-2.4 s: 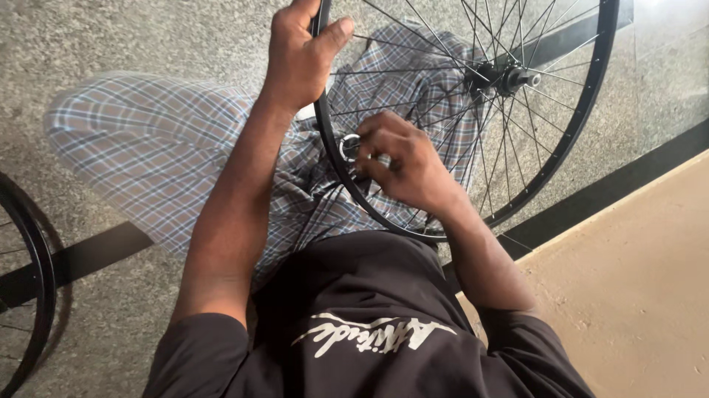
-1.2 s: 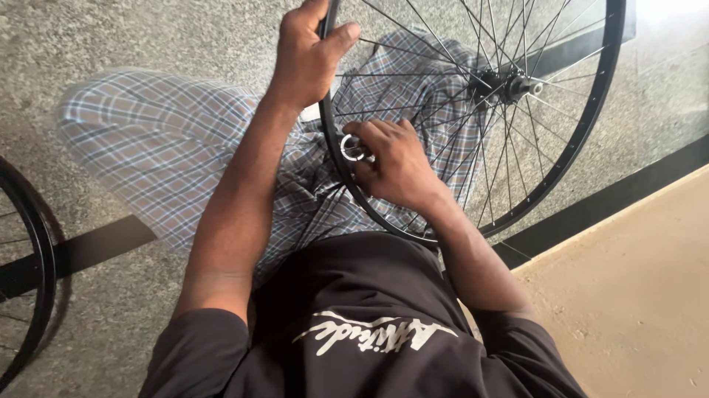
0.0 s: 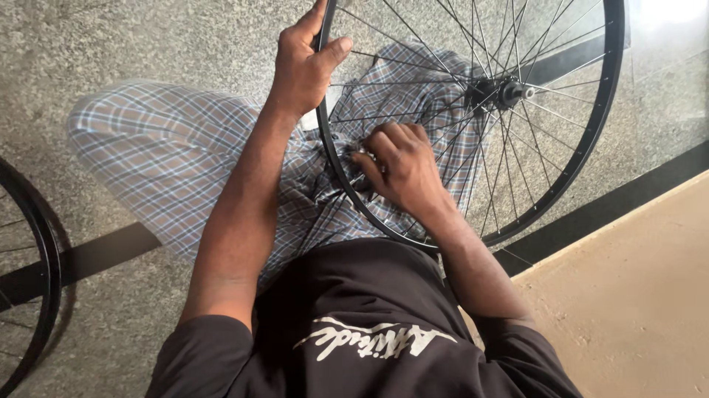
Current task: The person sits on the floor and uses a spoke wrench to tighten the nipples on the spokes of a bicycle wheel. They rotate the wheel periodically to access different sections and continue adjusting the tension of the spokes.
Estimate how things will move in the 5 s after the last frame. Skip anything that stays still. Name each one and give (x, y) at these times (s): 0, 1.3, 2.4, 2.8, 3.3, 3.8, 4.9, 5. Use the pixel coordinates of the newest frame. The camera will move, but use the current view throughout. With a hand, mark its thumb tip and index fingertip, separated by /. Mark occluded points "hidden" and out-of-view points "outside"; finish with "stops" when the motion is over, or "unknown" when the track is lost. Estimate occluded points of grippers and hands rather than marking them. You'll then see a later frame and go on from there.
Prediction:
black spoked bicycle wheel: (496, 94) (505, 133) (517, 115) (512, 90) (507, 91) (498, 93) (489, 92) (488, 93)
round silver spoke wrench: (367, 156) (358, 156) (363, 161) (361, 156) (367, 151) (358, 149) (352, 145) (352, 145)
left hand: (353, 40)/outside (363, 79)/(346, 30) (365, 52)/(348, 7) (351, 49)/(334, 8) (358, 40)/outside (351, 44)/outside stops
right hand: (358, 154)/(374, 146) (355, 157)/(354, 148) (370, 182)/(358, 148) (379, 178)/(365, 147) (368, 162)/(367, 150) (363, 154)/(352, 133) (355, 147)/(344, 131) (358, 147)/(345, 132)

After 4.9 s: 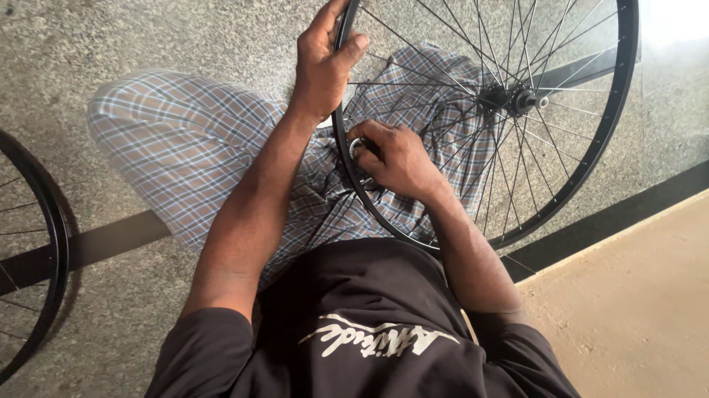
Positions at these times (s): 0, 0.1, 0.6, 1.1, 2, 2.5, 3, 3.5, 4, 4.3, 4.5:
round silver spoke wrench: (361, 150) (361, 151) (375, 148) (371, 153) (363, 152) (365, 154) (368, 169) (365, 161) (370, 158) (364, 151) (367, 151)
left hand: (363, 43)/outside (364, 41)/outside (364, 41)/(359, 0) (363, 45)/outside (348, 25)/outside (358, 30)/outside (364, 41)/outside (371, 45)/outside stops
right hand: (364, 153)/(353, 136) (367, 153)/(354, 137) (374, 150)/(381, 142) (361, 154)/(368, 142) (361, 150)/(361, 138) (359, 165)/(360, 142) (367, 180)/(373, 172) (365, 158)/(363, 147) (371, 170)/(368, 145) (364, 154)/(361, 137) (376, 168)/(373, 157)

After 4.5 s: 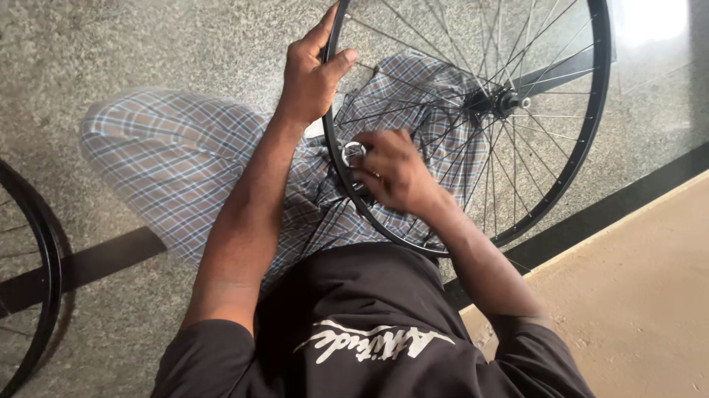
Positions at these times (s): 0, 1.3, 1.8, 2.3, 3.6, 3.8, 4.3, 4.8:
left hand: (354, 57)/(340, 3) (346, 59)/(334, 10) (344, 56)/(332, 9) (349, 58)/(339, 12) (351, 57)/(339, 10) (343, 61)/(338, 20) (348, 59)/(336, 11) (350, 56)/(335, 7)
right hand: (363, 172)/(359, 161) (369, 160)/(371, 147) (349, 164)/(350, 154) (354, 163)/(357, 147) (355, 159)/(346, 140) (360, 166)/(353, 156) (354, 166)/(354, 151) (353, 168)/(361, 158)

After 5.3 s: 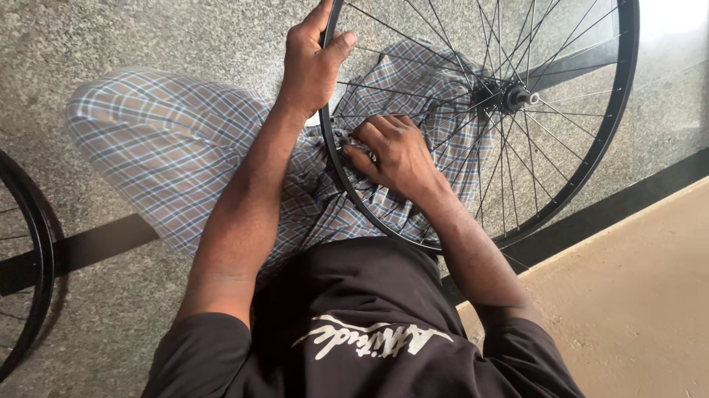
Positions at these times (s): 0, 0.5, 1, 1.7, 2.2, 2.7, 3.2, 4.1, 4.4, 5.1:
round silver spoke wrench: (354, 147) (358, 150) (351, 146) (349, 145) (351, 150) (374, 158) (358, 151) (359, 156) (367, 156) (355, 155)
right hand: (347, 150)/(362, 140) (359, 147)/(363, 138) (355, 160)/(348, 145) (348, 154)/(350, 134) (358, 168)/(358, 159) (372, 160)/(379, 149) (360, 154)/(357, 132) (358, 159)/(359, 138) (368, 159)/(362, 132) (361, 158)/(362, 140)

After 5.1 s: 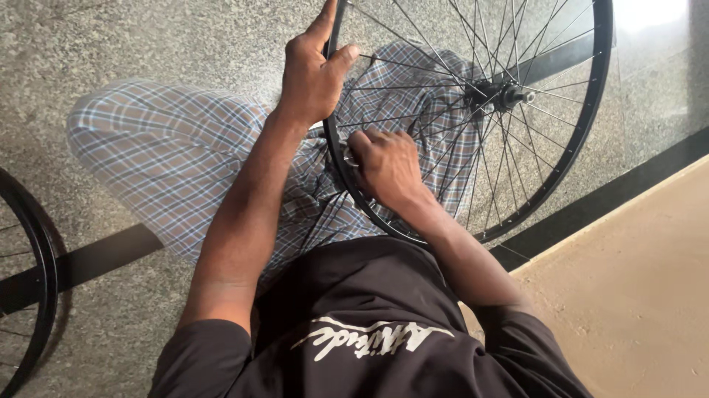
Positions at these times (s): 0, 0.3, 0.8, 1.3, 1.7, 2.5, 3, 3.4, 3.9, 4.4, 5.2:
black spoked bicycle wheel: (496, 95) (495, 97) (506, 97) (505, 90) (506, 89) (505, 93) (506, 100) (512, 95) (502, 93) (498, 92) (494, 89)
round silver spoke wrench: (352, 157) (355, 157) (350, 132) (351, 156) (352, 162) (356, 150) (358, 155) (348, 149) stops
left hand: (353, 53)/outside (354, 53)/outside (356, 54)/outside (349, 46)/outside (354, 43)/(351, 20) (360, 38)/(357, 18) (361, 27)/(357, 10) (360, 26)/outside (351, 27)/(346, 2) (350, 25)/(342, 12) (346, 22)/(338, 8)
right hand: (359, 160)/(359, 142) (359, 174)/(367, 164) (352, 137)/(355, 126) (353, 164)/(348, 147) (353, 164)/(346, 149) (359, 164)/(359, 150) (360, 169)/(355, 139) (354, 156)/(351, 137) (347, 160)/(349, 141) (348, 143)/(352, 126) (347, 153)/(361, 142)

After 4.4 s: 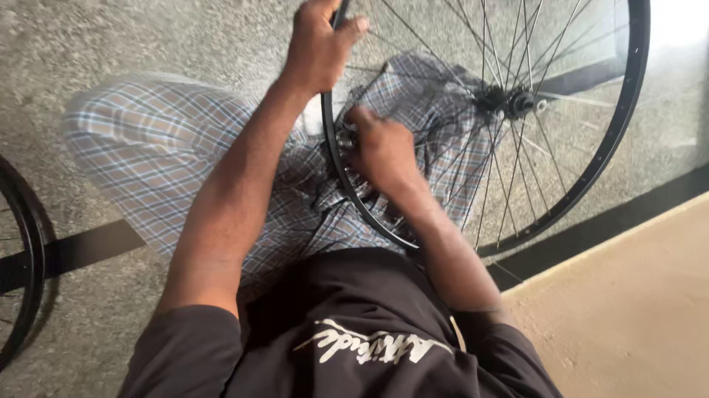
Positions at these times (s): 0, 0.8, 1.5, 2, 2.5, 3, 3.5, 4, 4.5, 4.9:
black spoked bicycle wheel: (505, 102) (502, 99) (507, 103) (505, 102) (507, 101) (507, 101) (509, 95) (516, 113) (512, 108) (508, 107)
round silver spoke wrench: (347, 140) (352, 141) (357, 141) (359, 139) (355, 140) (354, 142) (366, 161) (362, 144) (356, 139) (358, 138)
left hand: (365, 23)/(358, 10) (361, 19)/(354, 5) (370, 23)/(362, 15) (369, 23)/(363, 10) (368, 22)/outside (372, 21)/outside (376, 21)/(363, 17) (375, 41)/outside (369, 37)/outside (373, 34)/outside
right hand: (352, 140)/(358, 123) (350, 149)/(365, 139) (350, 143)/(365, 134) (353, 142)/(365, 133) (365, 143)/(365, 133) (352, 152)/(357, 136) (368, 180)/(374, 171) (358, 146)/(358, 134) (356, 141)/(355, 123) (350, 137)/(354, 116)

